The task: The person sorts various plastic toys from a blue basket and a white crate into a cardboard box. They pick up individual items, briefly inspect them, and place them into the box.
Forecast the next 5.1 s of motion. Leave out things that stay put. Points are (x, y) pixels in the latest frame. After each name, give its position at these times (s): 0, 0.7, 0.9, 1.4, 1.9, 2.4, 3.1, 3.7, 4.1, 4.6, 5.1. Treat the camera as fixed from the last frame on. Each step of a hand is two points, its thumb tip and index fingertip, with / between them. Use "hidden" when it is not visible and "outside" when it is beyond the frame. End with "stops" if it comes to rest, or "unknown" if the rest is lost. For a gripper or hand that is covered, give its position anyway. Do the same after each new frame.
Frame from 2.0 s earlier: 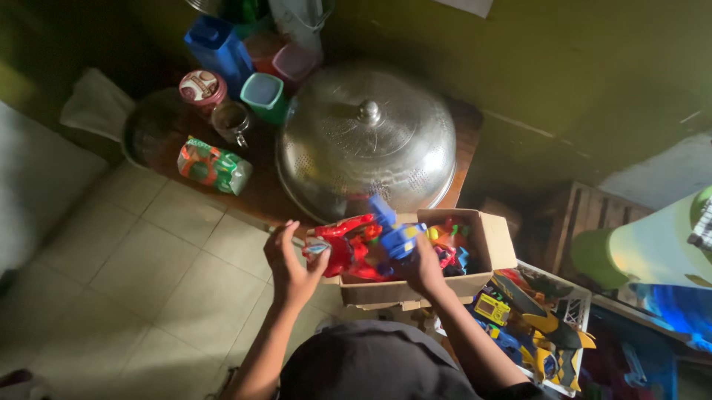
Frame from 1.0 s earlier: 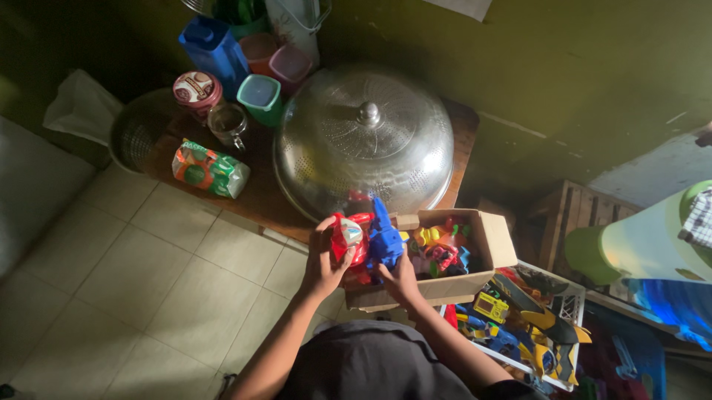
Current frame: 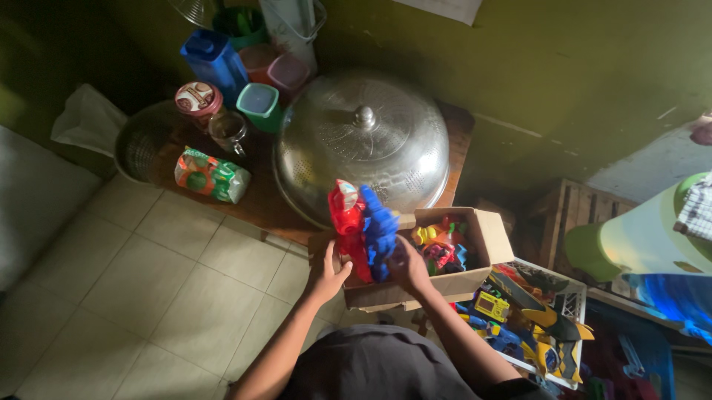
left hand: (350, 264)/(332, 239) (345, 256)/(335, 237) (344, 263)/(326, 240) (344, 266)/(334, 241) (384, 308)/(395, 284) (425, 372)/(453, 342) outside outside outside outside outside
right hand: (384, 260)/(394, 234) (377, 271)/(391, 249) (382, 268)/(395, 243) (388, 276)/(400, 252) (442, 315)/(459, 297) outside outside outside outside outside outside

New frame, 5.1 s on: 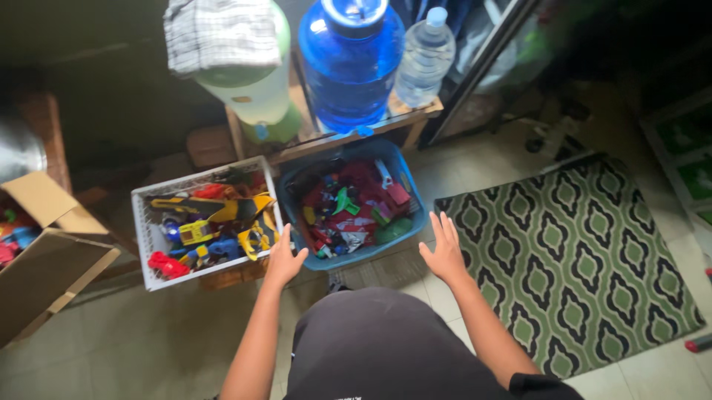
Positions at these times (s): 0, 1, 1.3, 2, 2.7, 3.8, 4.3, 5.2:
red and white toy fire truck: hidden hidden hidden (326, 223) (326, 223) (379, 217) (371, 203) (374, 221)
blue and green clacker balls on a string: hidden hidden hidden hidden (338, 230) (365, 215) (360, 196) (344, 212)
left hand: (307, 251)/(287, 222) (352, 244)/(324, 235) (374, 264)/(346, 256) (380, 250)/(366, 239) (343, 239)/(336, 238) (371, 230)/(373, 226) (372, 219)/(371, 218) (356, 218)/(360, 219)
right hand: (422, 246)/(434, 213) (403, 195)/(385, 171) (406, 201)/(384, 178) (399, 229)/(389, 211) (388, 219)/(384, 213) (388, 222)/(383, 214) (381, 211)/(375, 200) (383, 229)/(378, 217)

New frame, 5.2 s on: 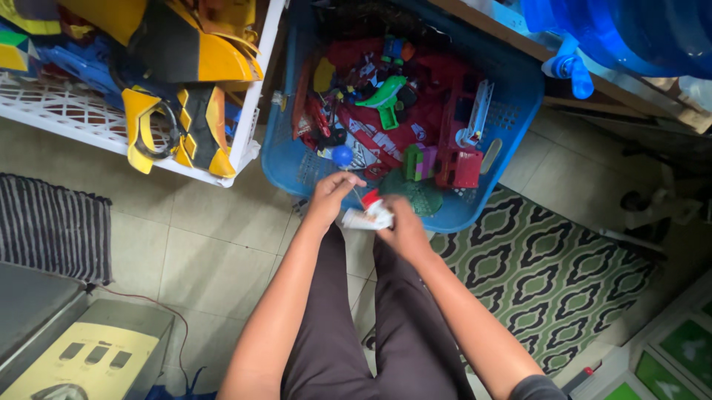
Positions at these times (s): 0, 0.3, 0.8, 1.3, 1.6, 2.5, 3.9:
red and white toy fire truck: (372, 212) (432, 184) (433, 209) (370, 334) outside hidden hidden
blue and green clacker balls on a string: (342, 156) (349, 171) (310, 124) hidden hidden hidden hidden
left hand: (352, 180)/(359, 184) (352, 187)/(356, 191) (357, 206)/(340, 166) (374, 386)/(322, 260) outside unknown
right hand: (377, 226)/(385, 204) (436, 190)/(441, 185) (450, 214)/(438, 208) (416, 284)/(394, 278) (395, 363)/(369, 327) unknown

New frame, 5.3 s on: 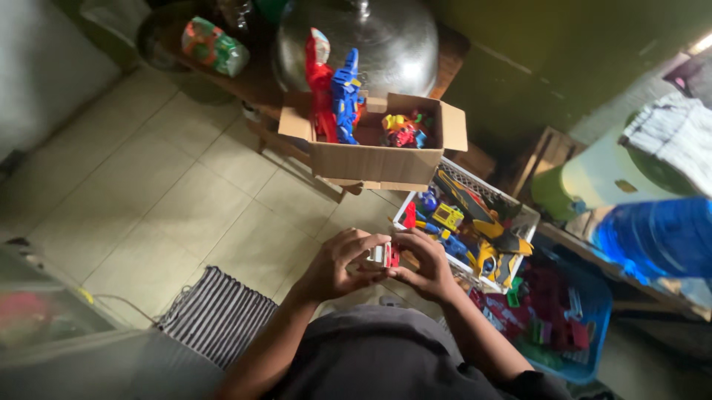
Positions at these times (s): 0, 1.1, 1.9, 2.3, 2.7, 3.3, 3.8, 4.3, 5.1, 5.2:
red and white toy fire truck: (384, 256) (418, 247) (430, 247) (435, 250) (432, 239) (428, 240) (427, 243) (420, 239) (413, 248) (413, 250)
left hand: (386, 278)/(384, 239) (425, 262)/(422, 233) (413, 242)/(412, 227) (425, 242)/(423, 244) (417, 238)/(418, 228) (412, 235)/(410, 232) (418, 250)/(408, 218) (402, 251)/(400, 228) (416, 271)/(408, 229) (418, 276)/(409, 223)
right hand: (387, 274)/(393, 239) (424, 264)/(418, 234) (428, 265)/(438, 234) (419, 274)/(433, 227) (427, 256)/(442, 226) (422, 255)/(433, 229) (425, 262)/(431, 229) (422, 258)/(456, 222) (434, 253)/(423, 236) (434, 253)/(423, 237)

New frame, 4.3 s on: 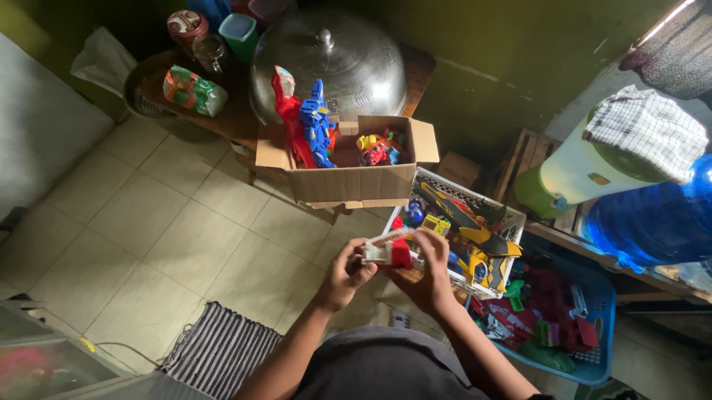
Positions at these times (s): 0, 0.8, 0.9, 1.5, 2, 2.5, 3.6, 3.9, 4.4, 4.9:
red and white toy fire truck: (388, 252) (382, 262) (381, 264) (400, 258) (355, 265) (318, 277) (355, 175) (389, 157) (402, 124) (400, 121)
left hand: (372, 266)/(371, 243) (383, 285)/(375, 243) (385, 288)/(375, 238) (358, 267)/(352, 249) (359, 278)/(363, 259) (322, 293)/(316, 264) (355, 179)/(355, 167) (355, 167)/(356, 160) (355, 163)/(360, 150) (354, 176)/(364, 167)
right hand: (391, 271)/(416, 233) (403, 265)/(394, 249) (403, 265)/(394, 250) (424, 252)/(416, 239) (376, 294)/(388, 255) (325, 303)/(331, 266) (364, 204)/(371, 178) (392, 172)/(399, 167) (389, 158)/(408, 135) (390, 150)/(402, 132)

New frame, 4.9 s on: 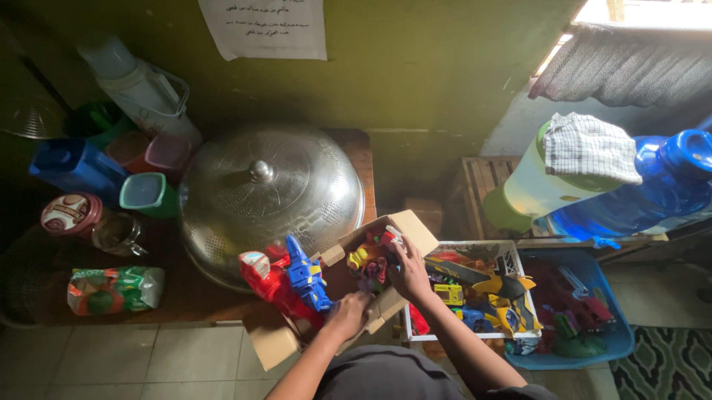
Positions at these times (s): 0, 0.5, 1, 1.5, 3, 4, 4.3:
left hand: (366, 313)/(372, 297) (368, 310)/(370, 295) (393, 343)/(404, 315) (441, 379)/(467, 345) outside/(635, 390) (668, 391)/(678, 350) outside/(675, 361)
right hand: (392, 269)/(394, 245) (399, 288)/(399, 264) (453, 356)/(465, 331) outside outside outside outside

